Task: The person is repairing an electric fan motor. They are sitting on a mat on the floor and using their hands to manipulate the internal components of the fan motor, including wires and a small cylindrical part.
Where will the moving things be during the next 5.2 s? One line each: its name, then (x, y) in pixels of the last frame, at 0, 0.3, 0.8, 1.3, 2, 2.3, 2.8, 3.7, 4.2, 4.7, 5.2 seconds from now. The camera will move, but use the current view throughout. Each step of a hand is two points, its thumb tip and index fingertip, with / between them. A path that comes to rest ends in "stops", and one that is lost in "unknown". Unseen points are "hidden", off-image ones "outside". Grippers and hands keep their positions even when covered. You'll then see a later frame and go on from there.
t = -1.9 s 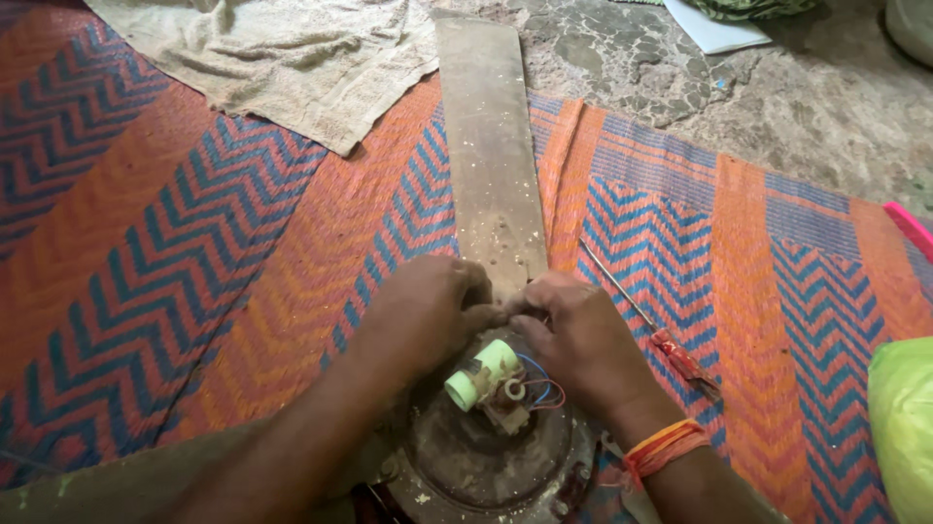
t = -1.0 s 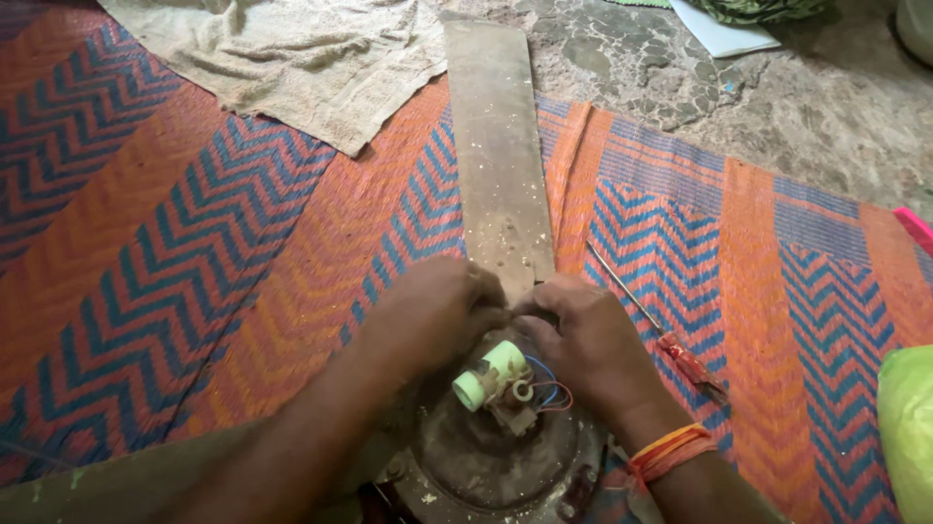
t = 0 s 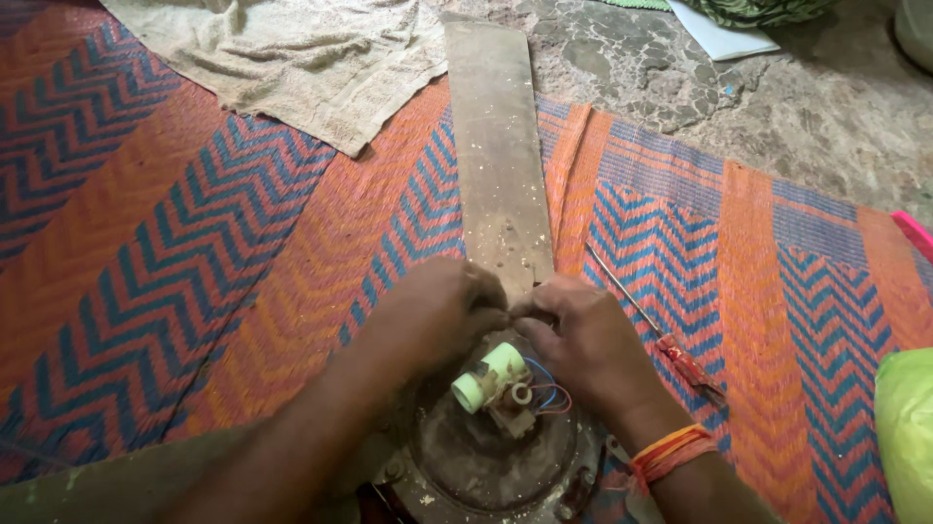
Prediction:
dusty brown metal fan blade: (497, 162) (496, 162) (498, 164) (494, 162) (494, 163) (498, 162) (496, 156) (495, 153) (488, 154) (509, 164) (521, 163)
left hand: (505, 326)/(497, 310) (504, 327)/(501, 306) (505, 327)/(489, 313) (505, 327)/(481, 316) (502, 321)/(501, 302) (506, 305)/(499, 292) (451, 298)/(446, 286) (518, 280)/(462, 237) (489, 269)/(490, 250) (500, 287)/(492, 265) (509, 283)/(498, 261)
right hand: (517, 325)/(518, 312) (510, 329)/(533, 312) (517, 327)/(511, 311) (520, 325)/(516, 313) (518, 325)/(520, 311) (524, 319)/(528, 311) (550, 304)/(549, 307) (556, 296)/(554, 291) (546, 297)/(534, 298) (539, 319)/(529, 311) (535, 322)/(533, 316)

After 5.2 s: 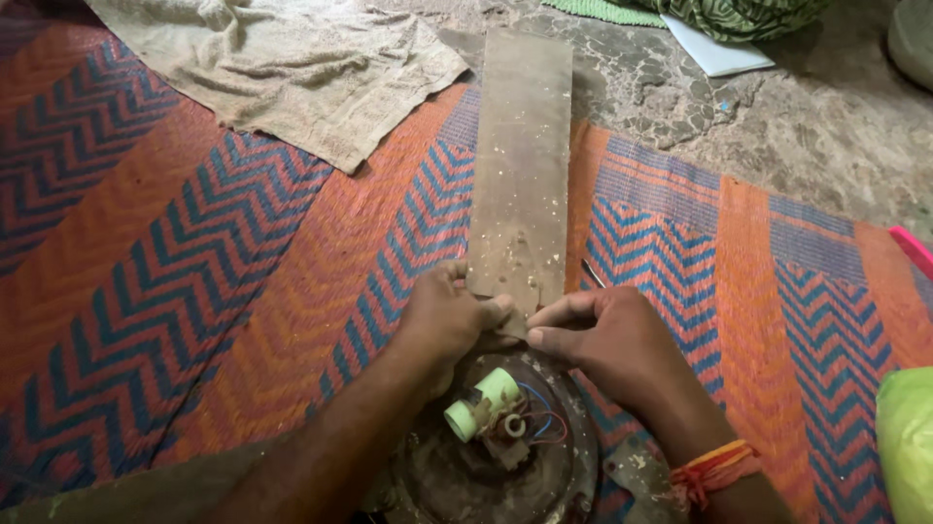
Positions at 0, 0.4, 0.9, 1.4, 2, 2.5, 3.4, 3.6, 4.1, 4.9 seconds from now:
dusty brown metal fan blade: (522, 182) (540, 163) (547, 201) (550, 201) (559, 205) (561, 203) stops
left hand: (510, 300)/(499, 277) (514, 306)/(482, 267) (517, 317)/(498, 308) (512, 335)/(491, 314) (519, 342)/(491, 324) (501, 342)/(480, 320) (507, 342)/(487, 314) (507, 342)/(488, 316) stops
right hand: (536, 339)/(535, 333) (542, 336)/(548, 314) (536, 351)/(537, 340) (532, 351)/(541, 341) (537, 357)/(530, 338) (532, 351)/(539, 332) (539, 357)/(542, 345) (540, 352)/(545, 343) (519, 349)/(547, 343) (520, 349)/(541, 343)

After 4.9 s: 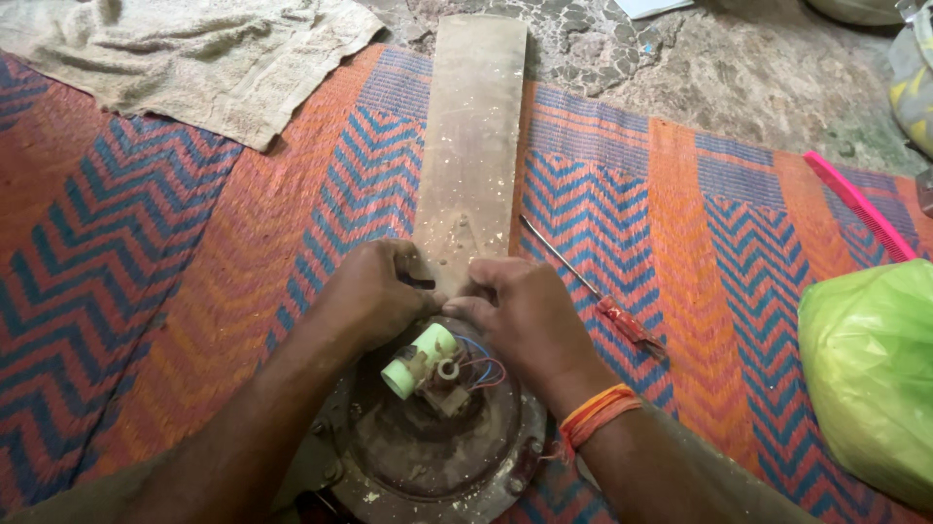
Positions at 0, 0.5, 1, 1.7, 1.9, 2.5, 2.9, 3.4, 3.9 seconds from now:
left hand: (441, 304)/(419, 287) (446, 289)/(415, 258) (449, 281)/(432, 271) (436, 251)/(435, 242) (438, 272)/(426, 238) (458, 292)/(446, 245) (453, 300)/(431, 248) (446, 295)/(434, 252) (435, 287)/(431, 262)
right hand: (447, 310)/(468, 302) (468, 326)/(472, 315) (474, 318)/(476, 307) (462, 297)/(468, 295) (466, 304)/(470, 296) (478, 283)/(496, 274) (478, 311)/(482, 306) (463, 307)/(460, 306) (448, 305)/(459, 313)

